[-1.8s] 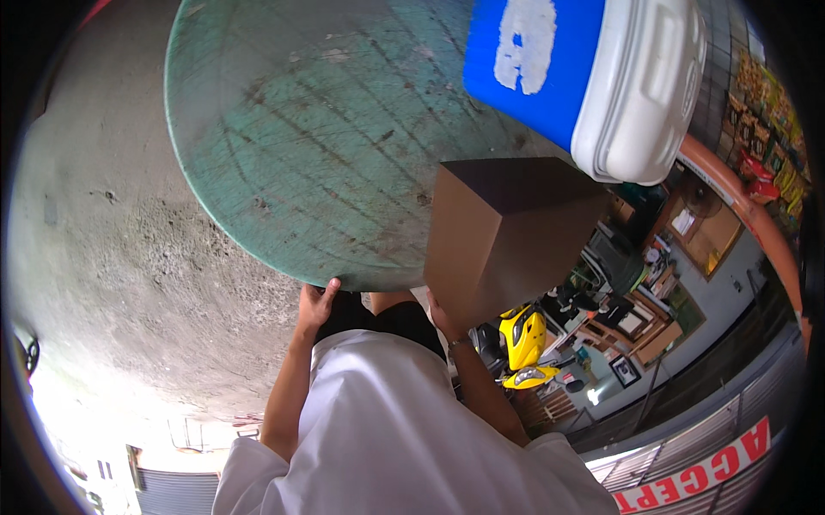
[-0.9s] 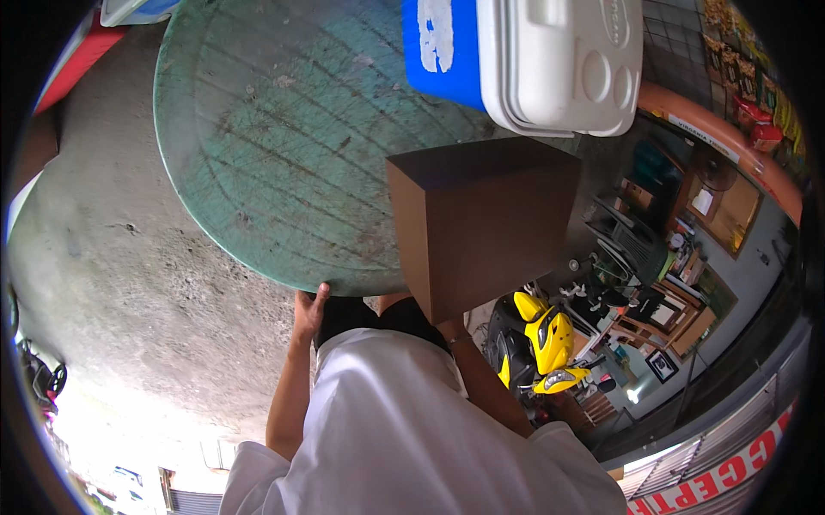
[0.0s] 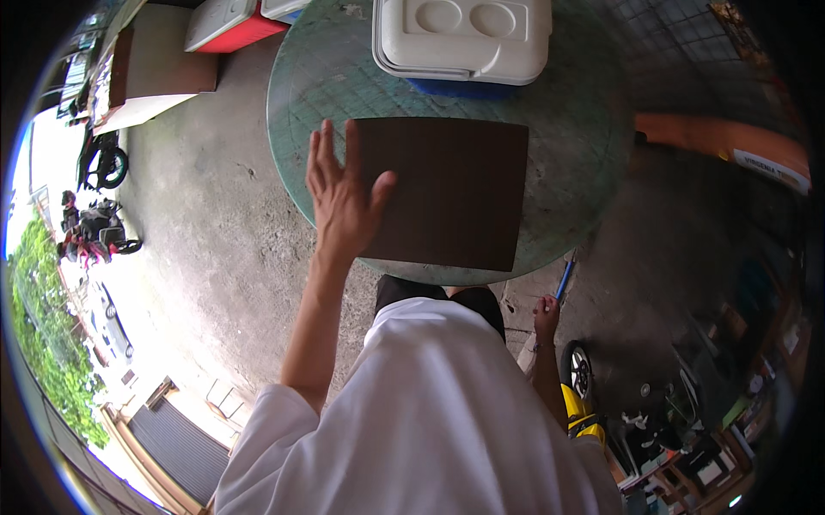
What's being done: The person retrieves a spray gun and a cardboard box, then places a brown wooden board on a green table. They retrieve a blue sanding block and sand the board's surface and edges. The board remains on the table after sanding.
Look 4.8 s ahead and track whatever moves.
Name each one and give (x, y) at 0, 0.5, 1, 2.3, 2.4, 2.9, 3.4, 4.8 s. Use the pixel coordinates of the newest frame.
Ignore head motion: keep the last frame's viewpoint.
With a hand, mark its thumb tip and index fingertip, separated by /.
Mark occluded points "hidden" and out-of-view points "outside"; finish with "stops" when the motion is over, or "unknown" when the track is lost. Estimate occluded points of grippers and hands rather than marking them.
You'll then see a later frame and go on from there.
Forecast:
left hand: (392, 174)/(352, 126) (541, 175)/(511, 119) (321, 181)/(284, 175) (485, 340)/(501, 327) (474, 339)/(489, 327) (518, 386)/(528, 376) (518, 441)/(523, 437) (472, 447)/(475, 444)
right hand: (541, 298)/(545, 297) (557, 291)/(559, 289) (554, 293)/(554, 290) (518, 323)/(518, 323) (497, 343)/(499, 343) (428, 362)/(420, 361) (434, 400)/(429, 394) (385, 449)/(384, 444)

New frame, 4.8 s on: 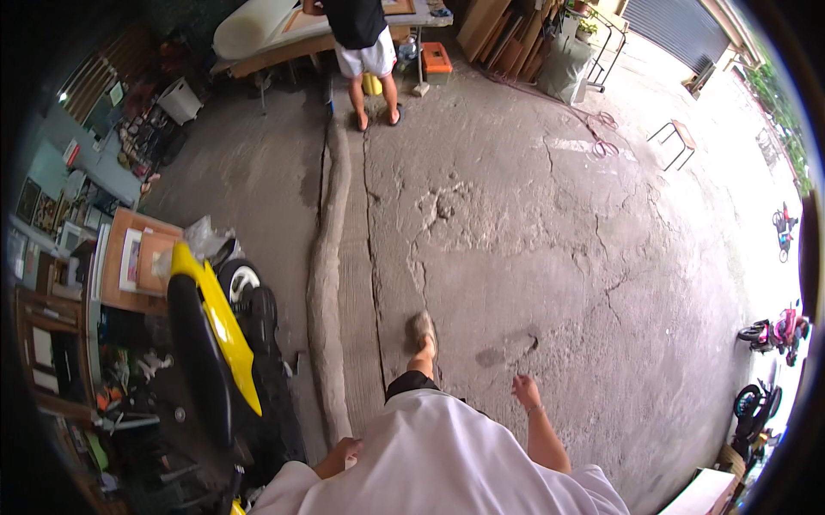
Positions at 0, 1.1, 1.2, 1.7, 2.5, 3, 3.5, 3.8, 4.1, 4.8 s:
blue cloth: (440, 13) (440, 13) (440, 13) (441, 9) (450, 2) (460, 38) (491, 155) (472, 274) (546, 404) outside
left hand: (361, 431)/(361, 439) (407, 193)/(408, 203) (409, 175)/(408, 185) (403, 69)/(402, 78) (448, 46)/(447, 52) (463, 52)/(449, 64) (548, 176)/(515, 193) (596, 281)/(576, 295) (536, 397)/(516, 414) outside
right hand: (513, 378)/(514, 380) (495, 98)/(500, 101) (487, 87)/(493, 88) (443, 19)/(443, 16) outside/(444, 1) (476, 29)/(453, 38) (478, 150)/(487, 171) (430, 274)/(461, 300) (558, 377)/(547, 407) outside

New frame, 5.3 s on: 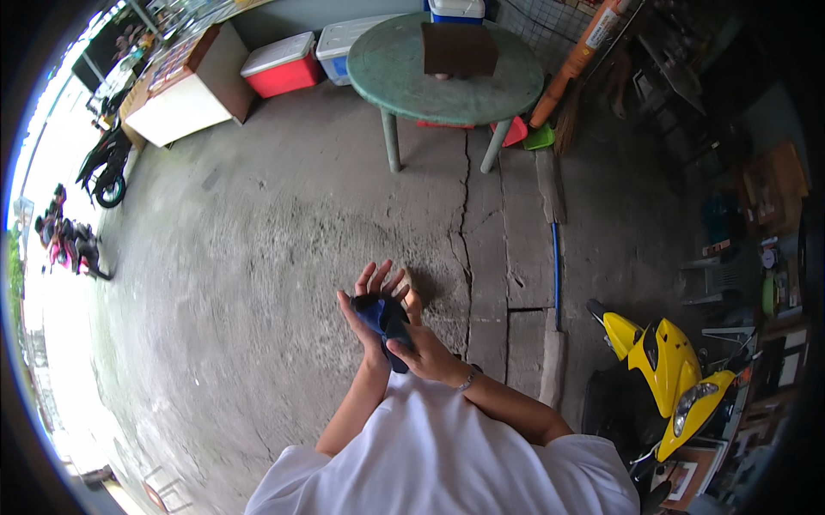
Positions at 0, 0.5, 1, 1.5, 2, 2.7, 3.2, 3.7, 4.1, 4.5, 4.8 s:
blue cloth: (384, 323) (438, 139) (473, 41) (481, 40) (462, 33) (425, 46) (464, 33) (438, 53) (432, 38) (519, 66) (543, 82)
left hand: (343, 291)/(378, 264) (359, 120)/(388, 119) (393, 83)/(408, 94) (413, 77)/(435, 87) (415, 76)/(438, 86) (413, 74)/(431, 80) (411, 73)/(436, 81) (411, 71)/(437, 79) (406, 76)/(426, 88) (407, 74)/(431, 85) (389, 72)/(398, 86)
right hand: (386, 345)/(380, 321) (439, 145)/(438, 150) (472, 48)/(473, 37) (477, 52)/(479, 34) (462, 43)/(458, 26) (433, 50)/(420, 43) (462, 44)/(461, 26) (451, 60)/(436, 45) (434, 48)/(427, 33) (515, 71)/(518, 66) (549, 74)/(548, 85)

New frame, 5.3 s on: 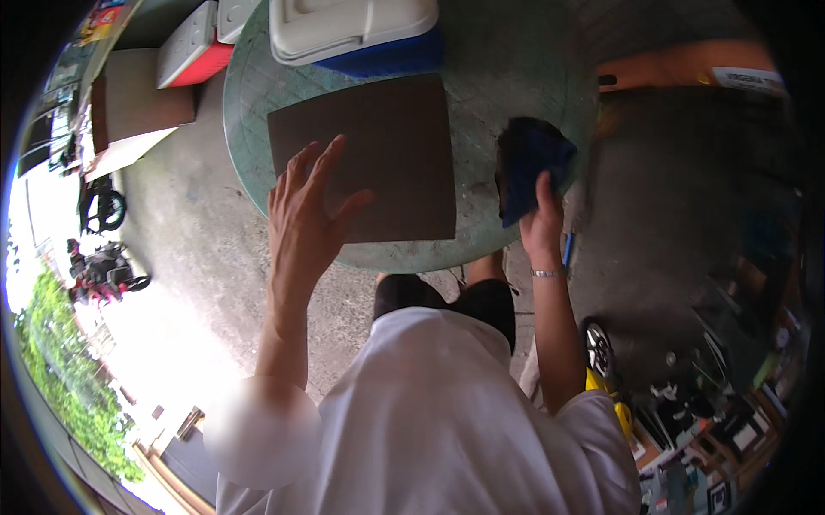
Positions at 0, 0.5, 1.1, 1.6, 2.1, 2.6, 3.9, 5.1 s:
blue cloth: (531, 165) (451, 219) (447, 230) (453, 180) (445, 112) (451, 240) (442, 225) (444, 215)
left hand: (354, 196)/(330, 146) (373, 195)/(340, 131) stops
right hand: (547, 175)/(531, 163) (444, 239)/(445, 181) (438, 252)/(442, 191) (442, 202)/(450, 157) (440, 142)/(441, 114) (443, 268)/(441, 228) (430, 241)/(431, 186) (424, 221)/(427, 169)

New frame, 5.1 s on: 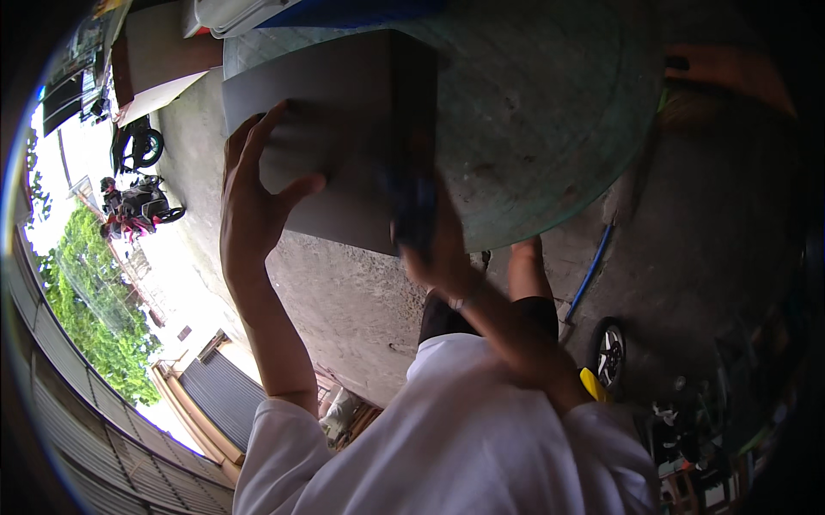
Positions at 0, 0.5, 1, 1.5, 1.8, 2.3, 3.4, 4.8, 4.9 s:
blue cloth: (412, 206) (419, 263) (453, 257) (431, 218) (281, 194) (280, 193) (361, 246) (316, 208) (402, 249)
left hand: (329, 180)/(286, 103) (325, 169)/(286, 98) (257, 174)/(298, 136) (265, 142)/(343, 128) (266, 145)/(342, 130) (266, 148)/(342, 119) (270, 159)/(342, 145) stops
right hand: (382, 213)/(400, 143) (417, 285)/(422, 232) (453, 283)/(462, 251) (379, 217)/(407, 201) (264, 193)/(317, 168) (253, 200)/(285, 192) (341, 241)/(351, 230) (305, 216)/(333, 210) (358, 231)/(394, 234)

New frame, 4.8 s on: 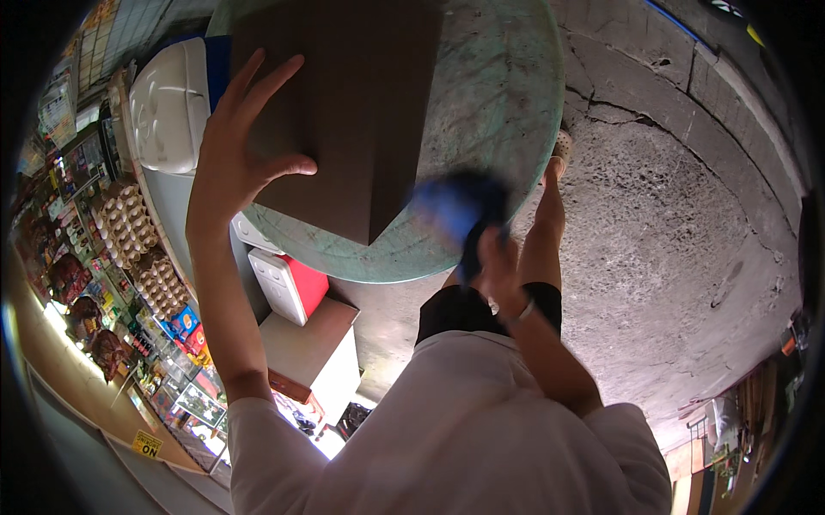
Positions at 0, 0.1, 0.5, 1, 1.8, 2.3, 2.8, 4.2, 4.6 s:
blue cloth: (465, 215) (534, 95) (378, 274) (411, 49) (410, 164) (653, 114) outside outside outside
dark brown wooden box: (338, 113) (338, 113) (338, 113) (338, 113) (338, 113) (338, 113) (338, 113) (361, 87) (350, 92)
left hand: (311, 172)/(297, 60) (312, 170)/(295, 59) (314, 170)/(298, 58) (315, 169)/(301, 58) (314, 172)/(294, 59) (259, 237)/(222, 210) (359, 265)/(364, 252) (332, 191)/(367, 167) (325, 196)/(362, 162)
right hand: (467, 232)/(482, 197) (492, 144)/(518, 107) (386, 316)/(360, 271) (416, 105)/(422, 50) (398, 204)/(405, 144) (659, 108)/(646, 132) outside outside outside

